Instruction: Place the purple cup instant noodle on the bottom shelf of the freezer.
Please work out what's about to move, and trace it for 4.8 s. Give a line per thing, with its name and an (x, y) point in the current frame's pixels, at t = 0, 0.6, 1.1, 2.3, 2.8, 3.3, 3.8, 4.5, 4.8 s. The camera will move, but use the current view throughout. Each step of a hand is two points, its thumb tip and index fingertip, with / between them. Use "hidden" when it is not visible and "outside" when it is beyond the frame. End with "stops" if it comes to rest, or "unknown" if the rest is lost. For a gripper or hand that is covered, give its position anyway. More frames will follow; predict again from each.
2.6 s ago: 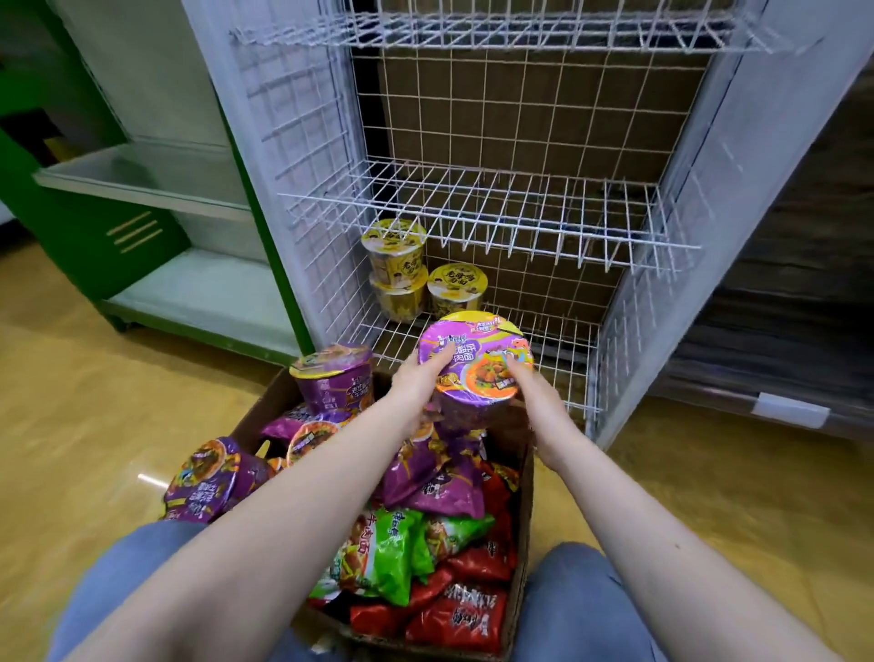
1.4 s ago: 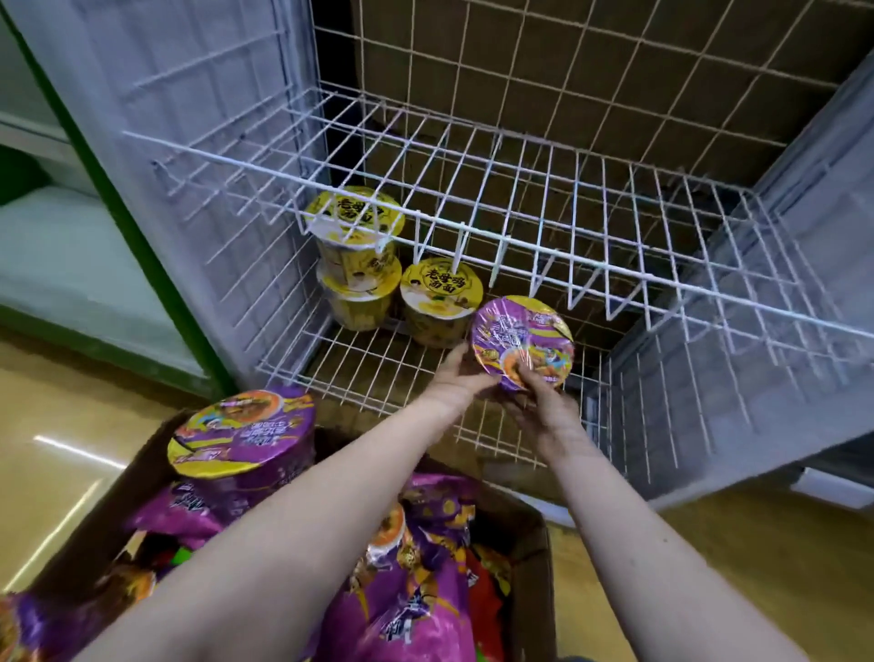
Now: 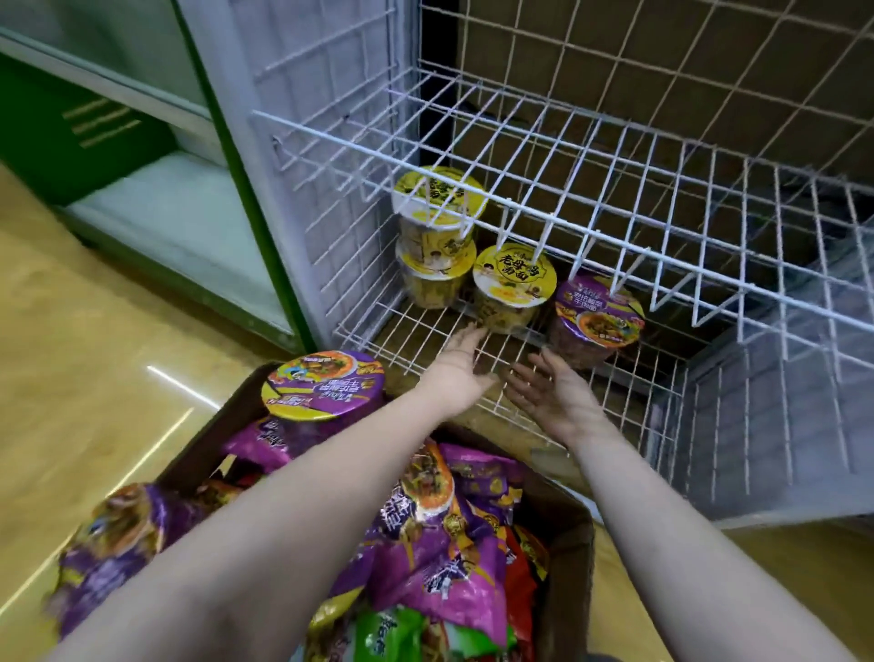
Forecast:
purple instant noodle cup: (325, 399) (334, 403) (331, 402) (366, 383) (437, 440) (545, 414) (563, 432) (598, 401) (646, 396)
left hand: (492, 373)/(482, 323) (284, 443)/(257, 396) (283, 453)/(250, 420) (336, 385)/(311, 352) (406, 476)/(424, 413) (509, 445)/(475, 413) (524, 441)/(519, 418) (532, 411)/(511, 372) (576, 401)/(571, 360)
right hand: (536, 351)/(519, 357) (389, 432)/(376, 420) (380, 466)/(374, 455) (418, 405)/(386, 412) (520, 468)/(474, 467) (562, 487)/(531, 453) (572, 483)/(588, 458) (608, 438)/(621, 431) (660, 414)/(668, 421)

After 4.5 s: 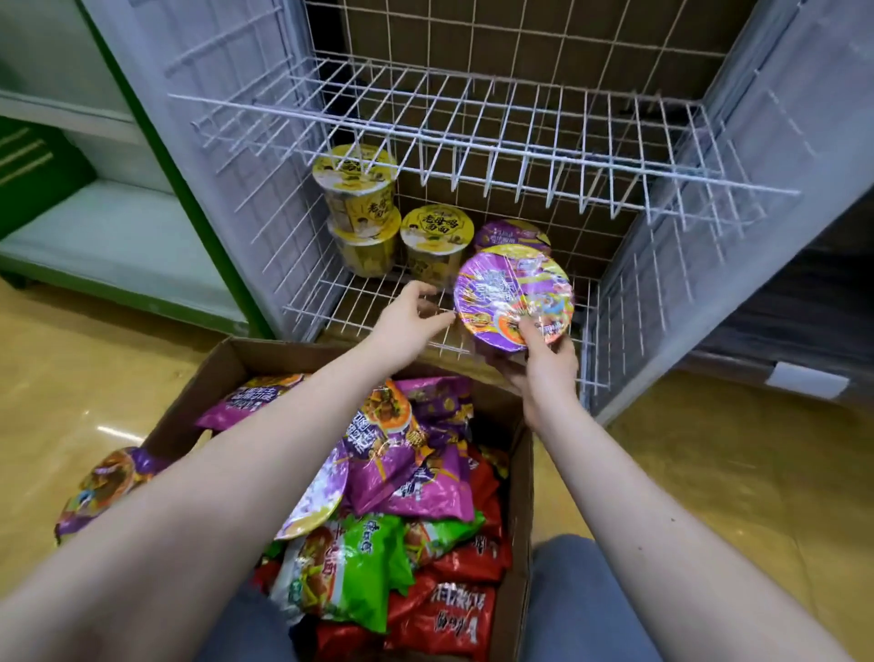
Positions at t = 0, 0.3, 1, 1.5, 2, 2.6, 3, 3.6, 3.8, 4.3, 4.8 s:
purple instant noodle cup: (512, 238) (512, 238) (511, 248) (508, 249) (508, 248) (501, 267) stops
purple instant noodle cup: (513, 302) (558, 294) (577, 280) (580, 265) (580, 261) (582, 268) stops
purple instant noodle cup: (317, 494) (317, 494) (317, 494) (317, 494) (317, 494) (317, 494) (317, 494) (293, 473) (295, 476) (329, 384) (364, 365)
left hand: (455, 310)/(437, 289) (498, 309)/(491, 280) (514, 295)/(518, 259) (513, 299)/(512, 257) (510, 300)/(508, 257) (413, 328)/(406, 284) (287, 424)/(271, 385) (282, 439)/(266, 388) (283, 445)/(266, 399) (294, 365)/(256, 355) (330, 355)/(292, 362)
right hand: (519, 320)/(533, 318) (564, 304)/(576, 314) (577, 290)/(577, 303) (575, 288)/(595, 298) (583, 289)/(593, 288) (478, 296)/(466, 289) (351, 404)/(342, 397) (347, 445)/(351, 427) (347, 456)/(353, 437) (369, 397)/(395, 381) (399, 403)/(436, 358)

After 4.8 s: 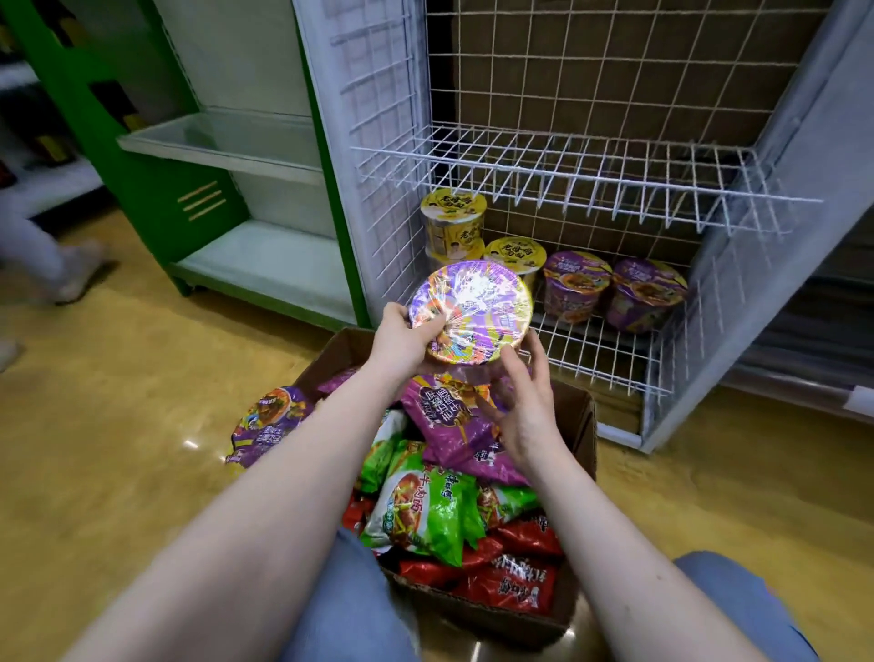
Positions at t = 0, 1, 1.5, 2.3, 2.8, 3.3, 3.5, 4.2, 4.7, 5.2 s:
purple instant noodle cup: (471, 318) (566, 326) (570, 294) (606, 241) (597, 247) (590, 246) stops
purple instant noodle cup: (270, 426) (270, 426) (270, 426) (270, 426) (270, 426) (270, 426) (270, 426) (299, 436) (298, 442) (345, 376)
left hand: (445, 314)/(418, 318) (534, 341)/(527, 337) (543, 309)/(532, 305) (579, 252)/(562, 230) (572, 268)/(561, 246) (562, 276)/(552, 258) (502, 282)/(497, 267) (270, 413)/(237, 417) (244, 418)/(227, 432) (305, 376)/(285, 340)
right hand: (496, 345)/(520, 328) (576, 329)/(597, 336) (569, 292)/(586, 304) (608, 234)/(610, 254) (597, 259)/(603, 261) (589, 258)/(585, 261) (542, 263)/(537, 266) (323, 396)/(330, 382) (293, 395)/(291, 415) (385, 336)/(382, 363)

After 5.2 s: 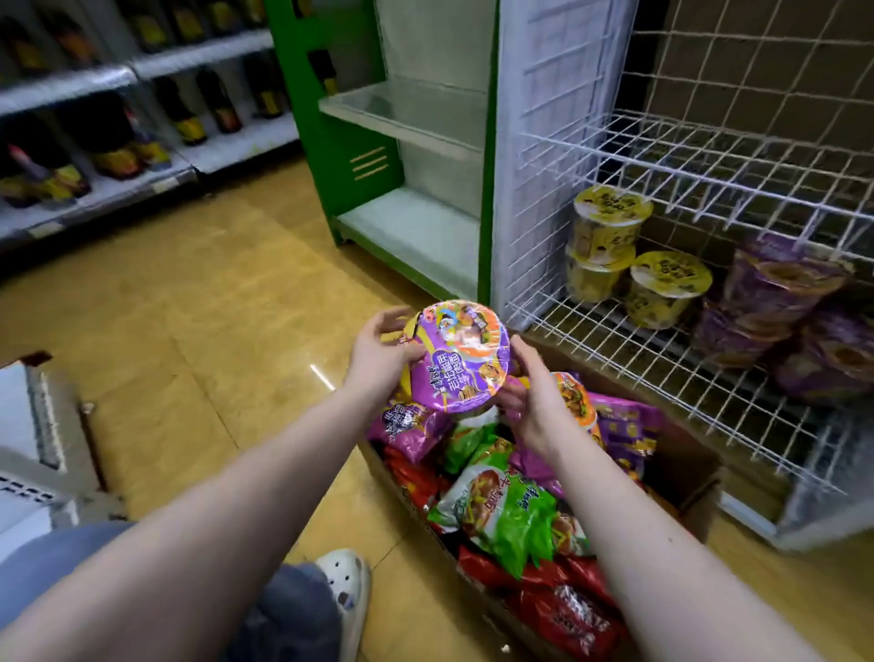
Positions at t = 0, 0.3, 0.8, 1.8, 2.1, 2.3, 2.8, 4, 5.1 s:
purple instant noodle cup: (456, 359) (587, 371) (756, 349) (716, 340) (758, 328) (788, 328) outside outside outside
left hand: (423, 351)/(412, 313) (543, 336)/(530, 278) (698, 284)/(655, 245) (688, 324)/(682, 326) (723, 312)/(703, 322) (751, 325)/(738, 323) (783, 308)/(798, 264) (769, 322)/(776, 284) (605, 353)/(612, 311)
right hand: (506, 335)/(496, 359) (606, 351)/(565, 358) (726, 350)/(658, 344) (724, 366)/(735, 366) (763, 354)/(775, 367) (791, 352)/(804, 369) outside outside (679, 369)/(662, 363)

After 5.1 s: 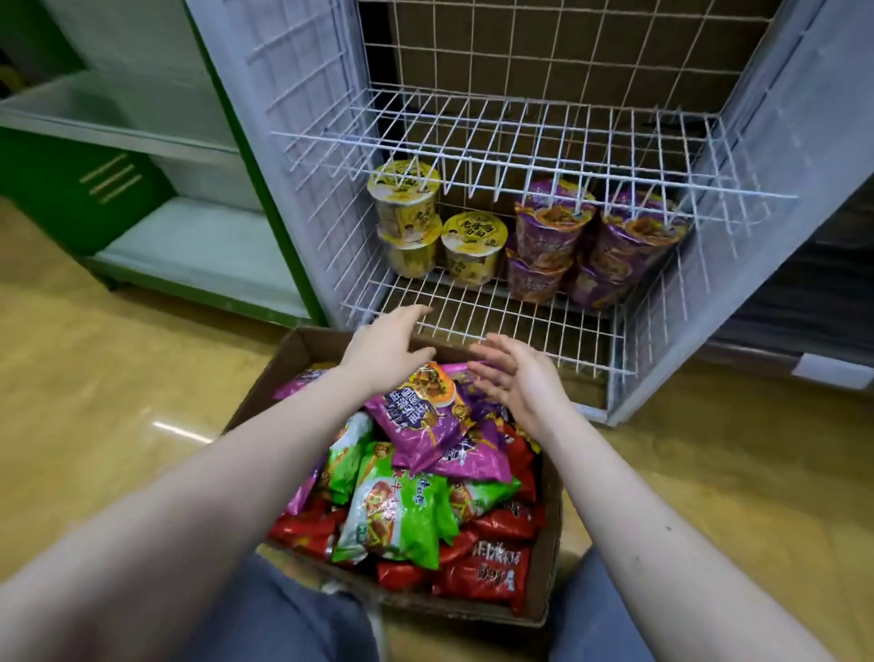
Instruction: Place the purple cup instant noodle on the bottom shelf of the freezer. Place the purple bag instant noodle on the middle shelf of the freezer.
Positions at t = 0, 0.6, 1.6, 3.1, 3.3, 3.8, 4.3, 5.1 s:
purple instant noodle bag: (419, 410) (418, 409) (394, 397) (353, 344) (367, 329) (311, 317) (368, 337) (363, 217)
purple instant noodle bag: (472, 455) (472, 455) (472, 455) (430, 435) (446, 427) (471, 387) (507, 340) (479, 147)
left hand: (434, 345)/(428, 301) (391, 407)/(362, 386) (399, 418)/(374, 397) (355, 353)/(285, 301) (361, 347)/(300, 272) (289, 280)/(222, 219) (397, 235)/(419, 263) (472, 143)/(436, 115)
right hand: (496, 338)/(483, 336) (467, 403)/(460, 398) (424, 406)/(425, 409) (450, 435)/(475, 421) (462, 419)/(477, 394) (471, 335)/(478, 317) (508, 184)/(486, 163) (587, 73)/(627, 22)

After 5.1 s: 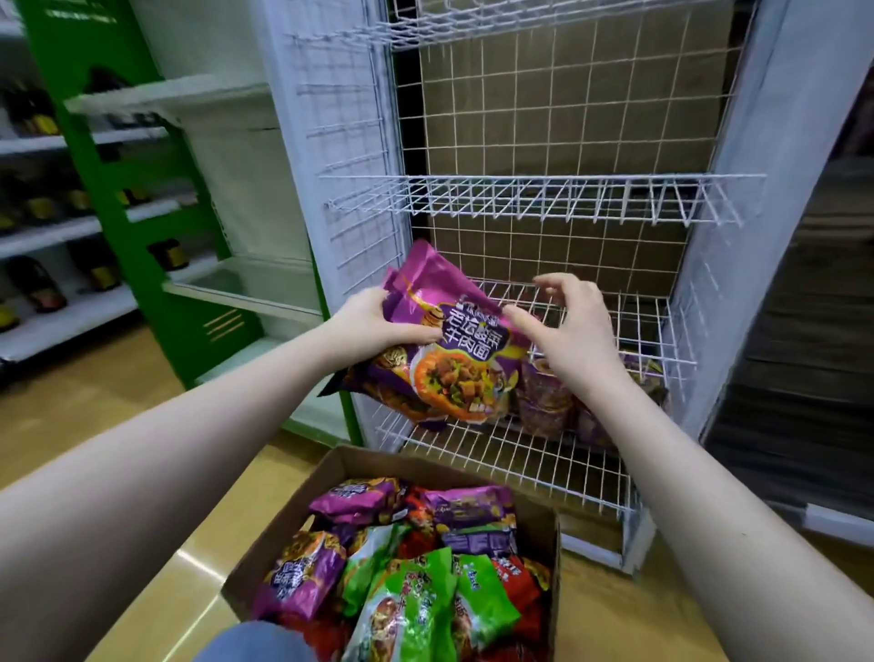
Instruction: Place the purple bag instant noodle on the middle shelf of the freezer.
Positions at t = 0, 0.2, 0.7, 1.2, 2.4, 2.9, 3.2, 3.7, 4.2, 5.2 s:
purple instant noodle bag: (389, 369) (386, 366) (387, 348) (396, 294) (451, 251) (453, 256) (452, 255) (449, 252) stops
purple instant noodle bag: (451, 337) (449, 326) (454, 320) (468, 279) (526, 264) (523, 264) stops
left hand: (446, 336)/(432, 318) (437, 316)/(426, 305) (436, 312)/(426, 303) (410, 267)/(410, 257) (432, 256)/(421, 237) (433, 255)/(424, 245) (434, 266)/(412, 245) (451, 267)/(441, 237) (462, 272)/(451, 250) (399, 464)/(391, 449)
right hand: (504, 305)/(530, 278) (511, 322)/(540, 307) (476, 332)/(485, 321) (488, 281)/(490, 281) (531, 271)/(542, 258) (527, 265)/(538, 260) (533, 261)/(553, 256) (531, 258)/(545, 254) (489, 261)/(494, 253) (448, 479)/(448, 472)

